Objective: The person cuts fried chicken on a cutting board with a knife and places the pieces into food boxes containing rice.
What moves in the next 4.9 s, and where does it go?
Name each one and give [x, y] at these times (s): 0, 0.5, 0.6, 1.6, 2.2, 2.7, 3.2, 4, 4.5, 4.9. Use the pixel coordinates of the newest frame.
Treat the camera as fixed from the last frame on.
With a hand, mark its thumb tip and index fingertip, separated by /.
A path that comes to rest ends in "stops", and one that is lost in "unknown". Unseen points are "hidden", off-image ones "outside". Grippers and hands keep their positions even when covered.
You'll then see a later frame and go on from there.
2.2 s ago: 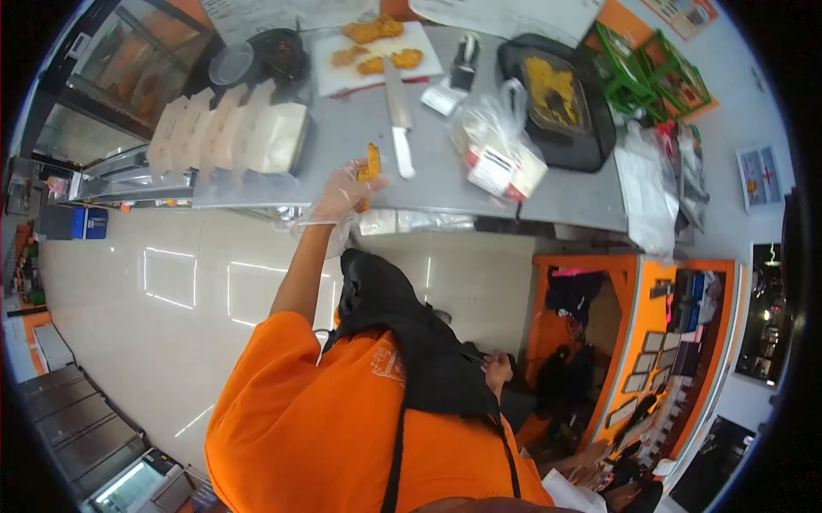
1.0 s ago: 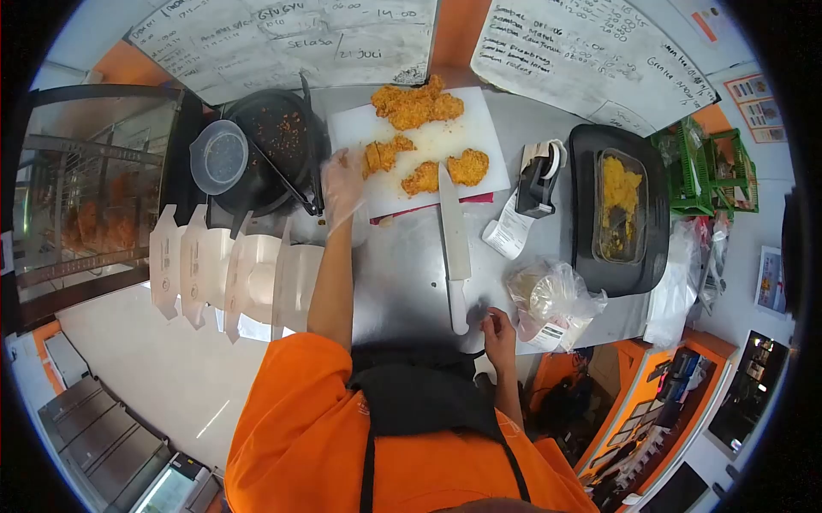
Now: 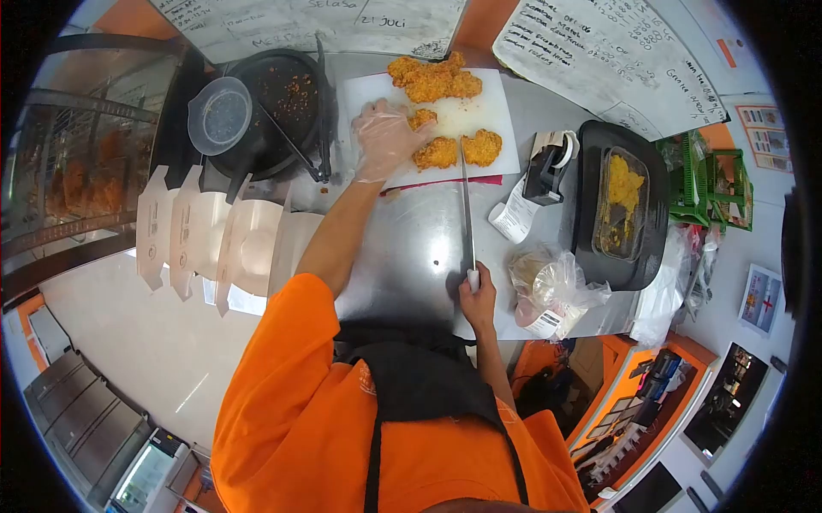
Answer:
large knife with white handle: [467, 218] [467, 218] [466, 218] [478, 221] [474, 239] [474, 239] [476, 227] [468, 233] stops
sliced fried chicken portion: [414, 122] [414, 125] [413, 122] [331, 276] [310, 229] [325, 246] [323, 259] [334, 260] [328, 264] [327, 264]
paper food box with rice: [295, 248] [295, 248] [295, 248] [295, 248] [310, 283] [306, 292] [299, 289] stops
left hand: [432, 126]/[402, 112] [427, 135]/[404, 120] [425, 128]/[399, 120] [296, 255]/[315, 254] [320, 238]/[301, 236] [333, 261]/[321, 256] [327, 262]/[309, 250] [325, 256]/[309, 253] [319, 260]/[303, 262] [319, 269]/[304, 255]
right hand: [467, 280]/[476, 260] [465, 282]/[474, 261] [465, 283]/[473, 262] [482, 263]/[499, 241] [353, 257]/[353, 248] [357, 259]/[356, 245] [489, 265]/[498, 247] [468, 274]/[474, 260] stops

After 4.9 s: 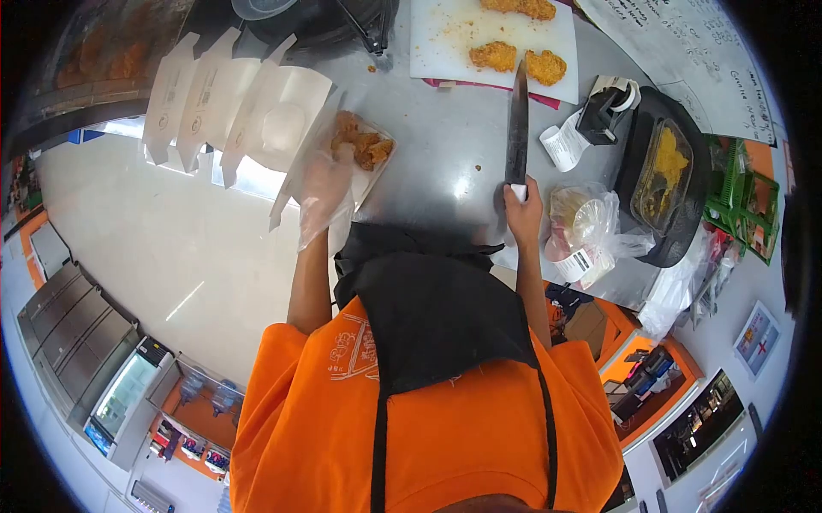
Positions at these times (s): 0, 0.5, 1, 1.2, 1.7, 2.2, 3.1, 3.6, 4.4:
large knife with white handle: [516, 147] [517, 147] [531, 118] [518, 89] [486, 70] [476, 51] [464, 61] [466, 57] [562, 131]
sliced fried chicken portion: [361, 141] [362, 142] [339, 134] stops
oblong fried chicken piece: [493, 56] [493, 56] [493, 56] [494, 53] [467, 41] [468, 39] [468, 37] [468, 34] [478, 35]
left hand: [354, 141]/[338, 127] [350, 126]/[336, 137] [470, 58]/[461, 58] [485, 48]/[476, 49] [446, 41]/[444, 39] [451, 39]/[441, 39] [445, 40]/[436, 40] [445, 35]/[440, 37] [542, 69]/[541, 52]
right hand: [507, 188]/[516, 178] [508, 188]/[517, 176] [518, 164]/[531, 149] [512, 141]/[525, 127] [486, 121]/[497, 111] [471, 88]/[480, 88] [463, 107]/[472, 109] [465, 101]/[474, 94] [546, 168]/[550, 170]

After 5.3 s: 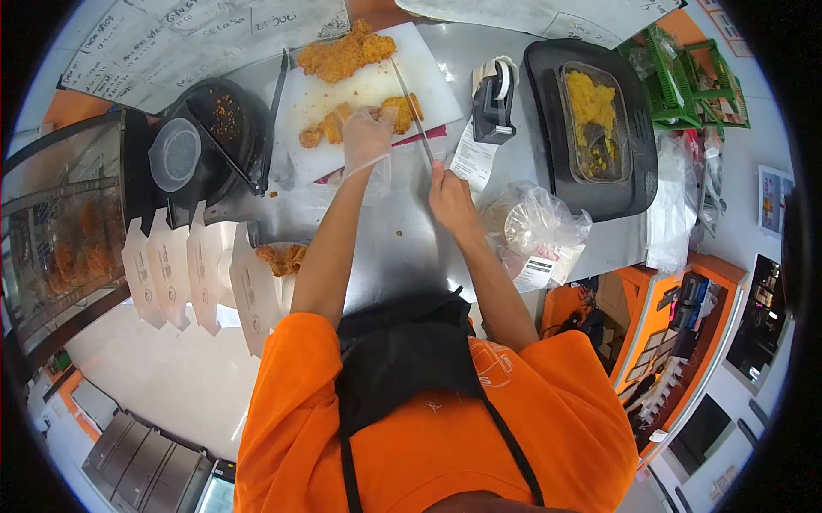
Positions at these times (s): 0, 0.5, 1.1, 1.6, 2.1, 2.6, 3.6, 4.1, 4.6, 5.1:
large knife with white handle: [423, 131] [412, 111] [408, 144] [401, 121] [427, 129] [452, 156] [453, 146] [448, 134] [409, 154] [405, 169]
oblong fried chicken piece: [327, 126] [327, 126] [327, 126] [327, 126] [327, 126] [327, 126] [342, 119] [334, 127] [344, 117] [340, 119]
round fried chicken piece: [401, 113] [401, 111] [402, 111] [402, 111] [401, 108] [413, 100] [403, 102] stops
left hand: [392, 108]/[377, 114] [389, 109]/[380, 120] [385, 116]/[379, 122] [386, 118]/[381, 123] [404, 113]/[384, 127] [402, 115]/[422, 100] [361, 137]/[325, 117] [396, 105]/[386, 99] [351, 129]/[335, 111] [349, 131]/[331, 116]
right hand: [434, 165]/[438, 179] [422, 133]/[427, 155] [420, 176]/[426, 197] [409, 145]/[416, 165] [437, 163]/[431, 179] [468, 190]/[456, 214] [470, 177]/[466, 195] [464, 155]/[463, 188] [437, 189]/[433, 212] [430, 193]/[427, 222]

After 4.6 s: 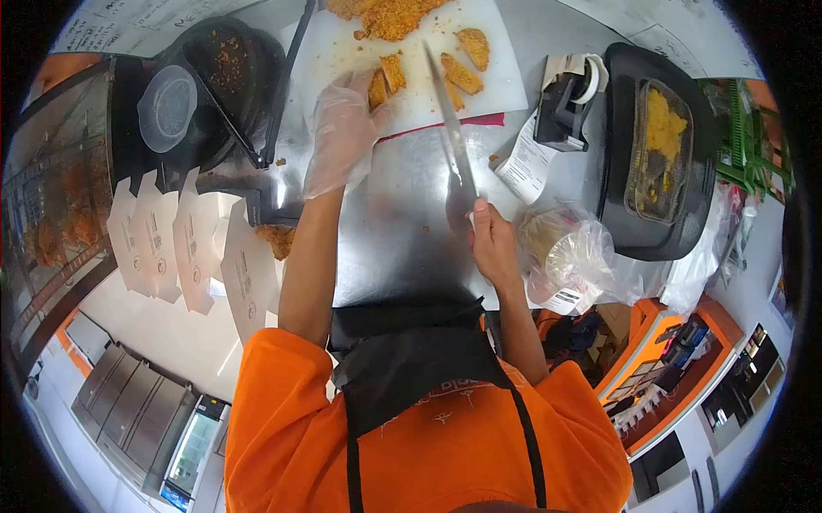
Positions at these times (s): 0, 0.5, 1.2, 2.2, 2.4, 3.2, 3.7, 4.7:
large knife with white handle: [457, 144] [448, 158] [480, 183] [474, 137] [460, 130] [428, 140] [344, 206] [157, 299]
oblong fried chicken piece: [381, 82] [376, 85] hidden hidden hidden hidden [285, 97] [217, 233]
round fried chicken piece: [462, 71] [462, 71] [462, 71] [467, 52] [461, 41] [434, 28] [256, 79] hidden
left hand: [388, 99]/[370, 72] [387, 103]/[364, 78] [442, 99]/[400, 58] [480, 74]/[458, 25] [478, 69]/[457, 24] [445, 51]/[407, 10] [241, 136]/[170, 132] [176, 241]/[180, 212]
right hand: [485, 199]/[471, 218] [473, 196]/[461, 225] [486, 222]/[470, 238] [495, 151]/[466, 179] [473, 144]/[444, 174] [443, 150]/[428, 174] [363, 247]/[391, 253] [146, 293]/[149, 298]

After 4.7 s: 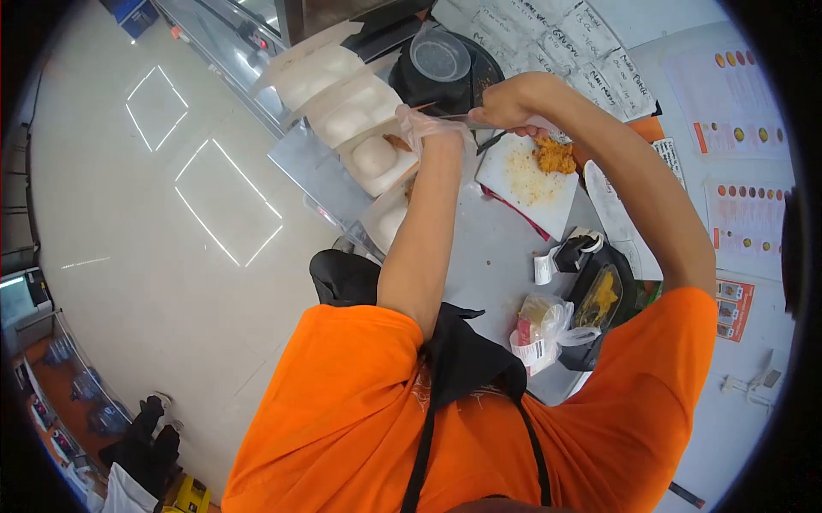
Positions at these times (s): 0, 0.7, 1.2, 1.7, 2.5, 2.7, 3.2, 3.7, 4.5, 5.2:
large knife with white handle: [465, 121] [462, 121] [536, 217] [556, 243] [526, 215] [527, 213] [529, 200] [528, 196] [522, 185] [529, 185]
long fried chicken fillet: [552, 158] [552, 158] [552, 158] [554, 159] [515, 188] stops
left hand: [407, 109]/[421, 104] [398, 96]/[415, 97] [520, 157]/[497, 139] [554, 160]/[548, 143] [517, 172]/[515, 163] [519, 171]/[520, 163] [520, 173]/[518, 165] [524, 181]/[525, 170] [500, 194]/[511, 174] [505, 170]/[500, 165]
right hand: [475, 111]/[518, 128] [473, 113]/[505, 131] [553, 236]/[537, 261] [558, 261]/[538, 269] [527, 242]/[511, 255] [527, 239]/[512, 253] [528, 218]/[511, 232] [527, 212]/[508, 227] [522, 198]/[503, 216] [527, 205]/[504, 222]

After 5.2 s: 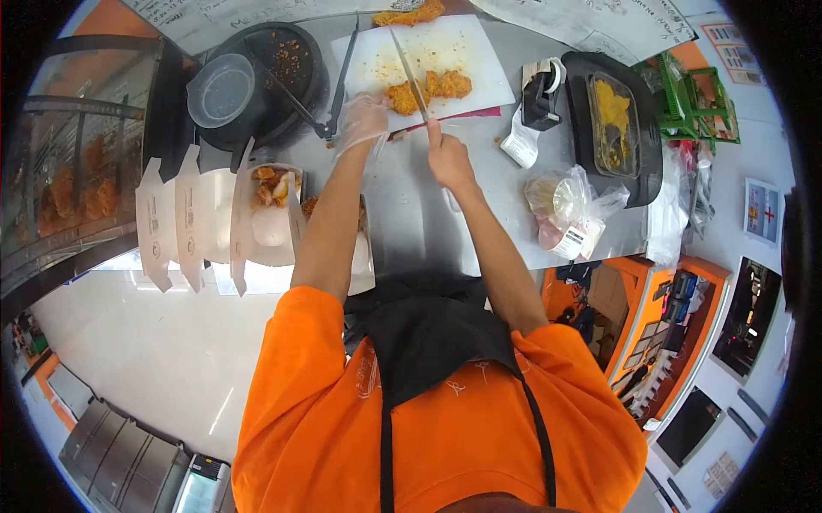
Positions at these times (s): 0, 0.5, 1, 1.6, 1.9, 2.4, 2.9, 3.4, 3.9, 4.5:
large knife with white handle: [417, 95] [401, 94] [396, 81] [443, 95] [438, 85] [469, 109] [460, 98] [462, 97] [474, 118] [475, 120]
long fried chicken fillet: [428, 91] [427, 91] [428, 90] [440, 86] [443, 84] [446, 79] [446, 82] [451, 78] [441, 77] [439, 75]
left hand: [385, 99]/[380, 95] [387, 103]/[383, 100] [384, 103]/[380, 98] [428, 80]/[420, 80] [428, 82]/[417, 81] [433, 70]/[427, 64] [448, 78]/[436, 77] [443, 74]/[437, 68] [419, 111]/[400, 71] [413, 107]/[388, 78]
right hand: [431, 123]/[430, 151] [409, 114]/[415, 143] [410, 90]/[409, 124] [458, 120]/[455, 150] [446, 104]/[450, 131] [477, 128]/[471, 159] [468, 112]/[466, 141] [476, 114]/[468, 144] [490, 142]/[473, 167] [491, 144]/[475, 165]

